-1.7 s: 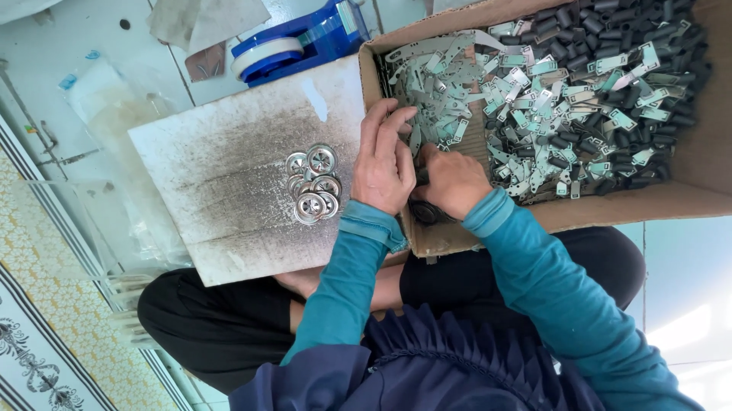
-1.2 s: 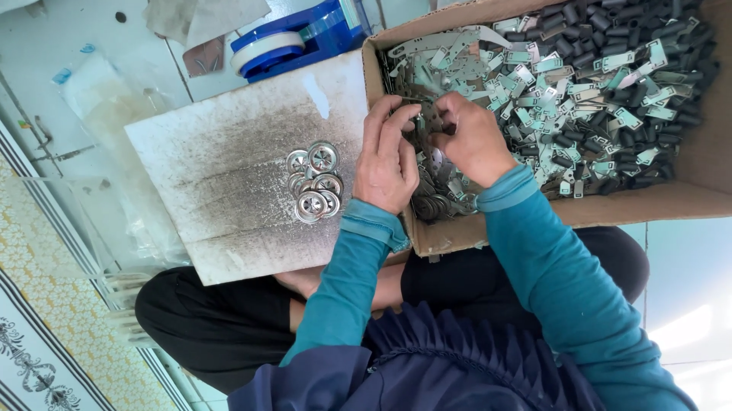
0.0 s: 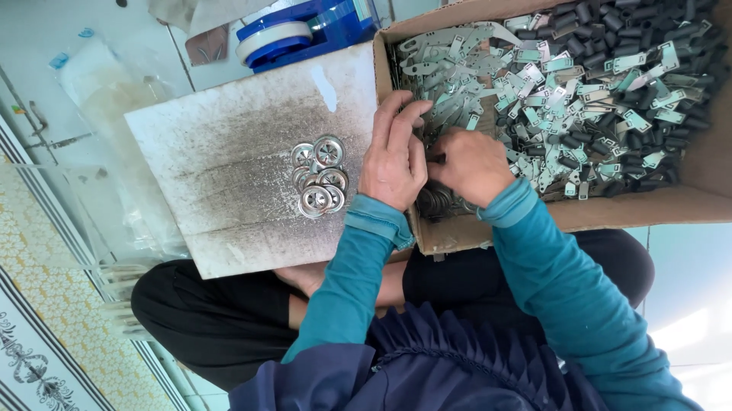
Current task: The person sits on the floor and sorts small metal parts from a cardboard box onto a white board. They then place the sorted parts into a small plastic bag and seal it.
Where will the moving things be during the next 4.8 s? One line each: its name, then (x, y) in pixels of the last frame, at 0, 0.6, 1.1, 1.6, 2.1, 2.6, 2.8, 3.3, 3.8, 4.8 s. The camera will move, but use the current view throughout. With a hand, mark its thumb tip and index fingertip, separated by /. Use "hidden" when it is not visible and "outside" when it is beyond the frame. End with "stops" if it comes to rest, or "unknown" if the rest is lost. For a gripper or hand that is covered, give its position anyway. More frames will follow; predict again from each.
round metal disc: hidden hidden hidden hidden hidden hidden hidden hidden (443, 164) (451, 181)
left hand: (405, 133)/(431, 104) (405, 130)/(431, 101) (406, 128)/(432, 98) (402, 127)/(427, 98) (406, 128)/(426, 97) (407, 127)/(430, 99) (406, 128)/(428, 99) (404, 129)/(428, 101) (406, 129)/(431, 100) (415, 137)/(444, 119)
right hand: (424, 164)/(435, 159) (437, 163)/(447, 148) (445, 182)/(445, 162) (487, 199)/(485, 191) (465, 197)/(458, 184) (455, 206)/(442, 193) (450, 177)/(436, 160) (448, 177)/(439, 159) (444, 169)/(439, 143) (498, 149)/(488, 146)

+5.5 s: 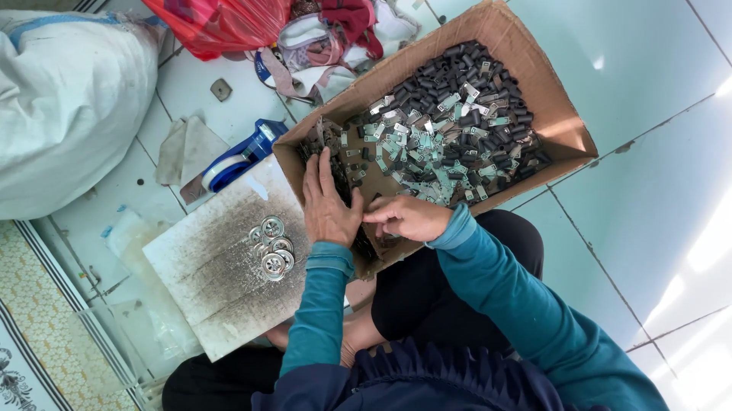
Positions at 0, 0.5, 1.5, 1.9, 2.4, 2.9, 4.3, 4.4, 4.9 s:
left hand: (354, 188)/(322, 148) (343, 193)/(324, 158) (341, 191)/(329, 163) (340, 190)/(329, 164) (339, 189)/(327, 164) (338, 187)/(327, 162) (326, 185)/(329, 170) stops
right hand: (386, 223)/(360, 219) (420, 132)/(405, 124) (373, 141)/(369, 141) (366, 158)/(346, 150) (404, 190)/(396, 188) (385, 229)/(378, 236) (438, 215)/(426, 211) (444, 208)/(437, 206) (460, 158)/(451, 147)

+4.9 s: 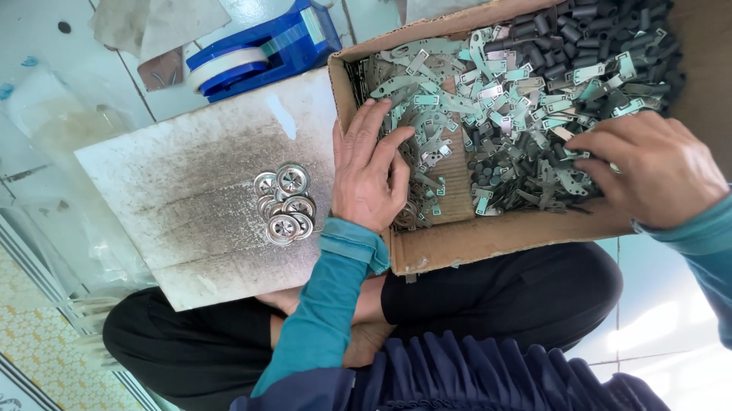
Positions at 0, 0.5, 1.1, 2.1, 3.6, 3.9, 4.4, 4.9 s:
flat metal plates: hidden hidden (558, 152) hidden (560, 166) (536, 174) (468, 154) hidden
left hand: (394, 153)/(412, 133) (389, 150)/(406, 132) (391, 149)/(405, 132) (390, 147)/(406, 134) (499, 179)/(499, 172) (497, 178)/(508, 172) (450, 155)/(456, 146) (463, 157)/(478, 142)
right hand: (579, 164)/(575, 144) (523, 201)/(560, 161) (565, 168)/(572, 152) (513, 183)/(527, 164) (579, 154)/(578, 149) (563, 159)/(562, 155) (476, 154)/(480, 140) (524, 146)/(519, 140)

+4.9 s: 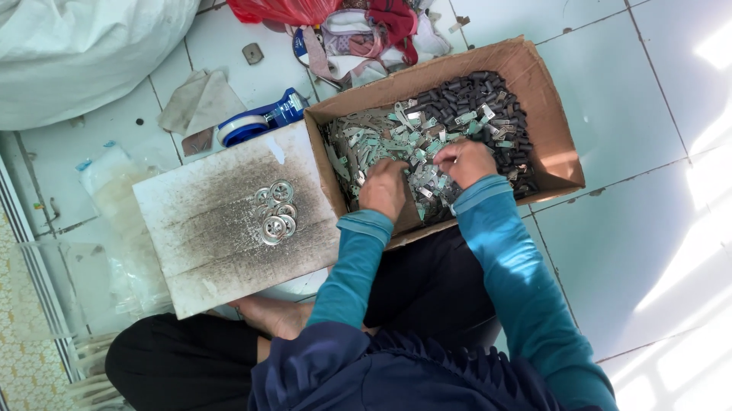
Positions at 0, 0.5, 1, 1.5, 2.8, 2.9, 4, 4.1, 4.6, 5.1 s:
left hand: (401, 180)/(409, 168) (413, 205)/(411, 180) (417, 187)/(409, 170) (401, 203)/(410, 196) (389, 214)/(408, 201) (391, 217)/(410, 202) (385, 219)/(388, 211) stops
right hand: (439, 166)/(434, 163) (439, 174)/(433, 168) (458, 149)/(461, 147) (398, 153)/(398, 143) (420, 184)/(419, 177) (427, 181)/(425, 179) (402, 126)/(404, 110) (401, 129)/(399, 109) (413, 132)/(416, 124) (398, 128)/(397, 109)

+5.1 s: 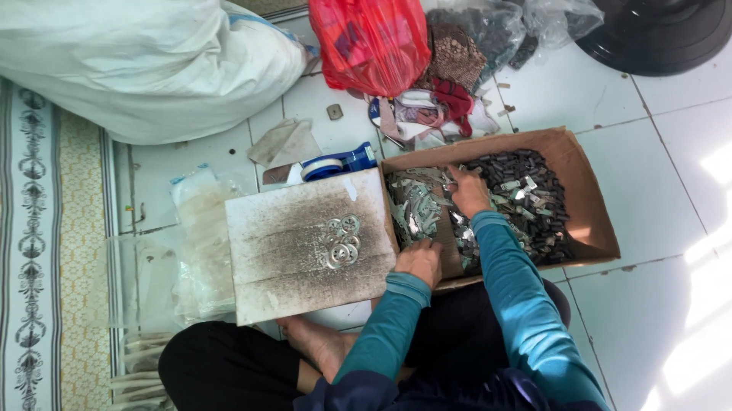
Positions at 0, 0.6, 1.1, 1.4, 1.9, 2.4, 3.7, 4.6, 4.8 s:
small clear plastic bag: hidden hidden hidden hidden (192, 279) (183, 283) (261, 274) (270, 253) (278, 247)
round metal disc: (340, 253) (340, 253) (340, 253) (340, 253) (340, 253) (340, 253) (340, 253) (333, 260) (310, 275)
left hand: (437, 259)/(437, 253) (436, 258)/(435, 250) (439, 254)/(439, 246) (413, 265)/(423, 266) (211, 289)/(201, 278) (184, 290)/(187, 283) (272, 314)/(258, 281) (284, 276)/(294, 267) (289, 270)/(297, 259)
right hand: (451, 184)/(451, 168) (419, 200)/(425, 191) (407, 218)/(400, 203) (386, 240)/(376, 231) (239, 299)/(223, 302) (236, 297)/(225, 300) (280, 279)/(293, 297) (337, 261)/(337, 258) (304, 285)/(300, 284)

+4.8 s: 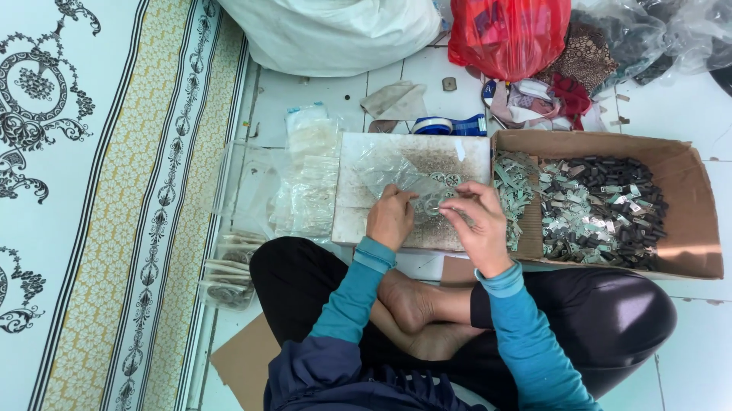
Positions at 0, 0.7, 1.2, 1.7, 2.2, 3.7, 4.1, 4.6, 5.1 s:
small clear plastic bag: (400, 180) (417, 158) (436, 161) (420, 144) (416, 158) (429, 163) (412, 144) stops
round metal disc: hidden (450, 206) (478, 158) hidden hidden hidden hidden hidden hidden
round metal disc: hidden hidden hidden (444, 189) (436, 203) (427, 152) hidden hidden hidden
round metal disc: hidden hidden hidden hidden hidden (429, 192) (440, 202) (459, 177) (455, 129)
left hand: (406, 203)/(414, 197) (396, 144)/(404, 131) (418, 158)/(431, 149) (398, 138)/(418, 121) (392, 156)/(412, 144) (409, 158)/(423, 139) (388, 143)/(410, 122) (396, 146)/(418, 124) (396, 137)/(418, 115)
right hand: (442, 207)/(443, 203) (443, 211)/(454, 198) (488, 156)/(489, 150) (439, 189)/(436, 178) (434, 207)/(435, 200) (441, 148)/(440, 140) (437, 202)/(436, 185) (459, 181)/(460, 172) (466, 133)/(463, 125)

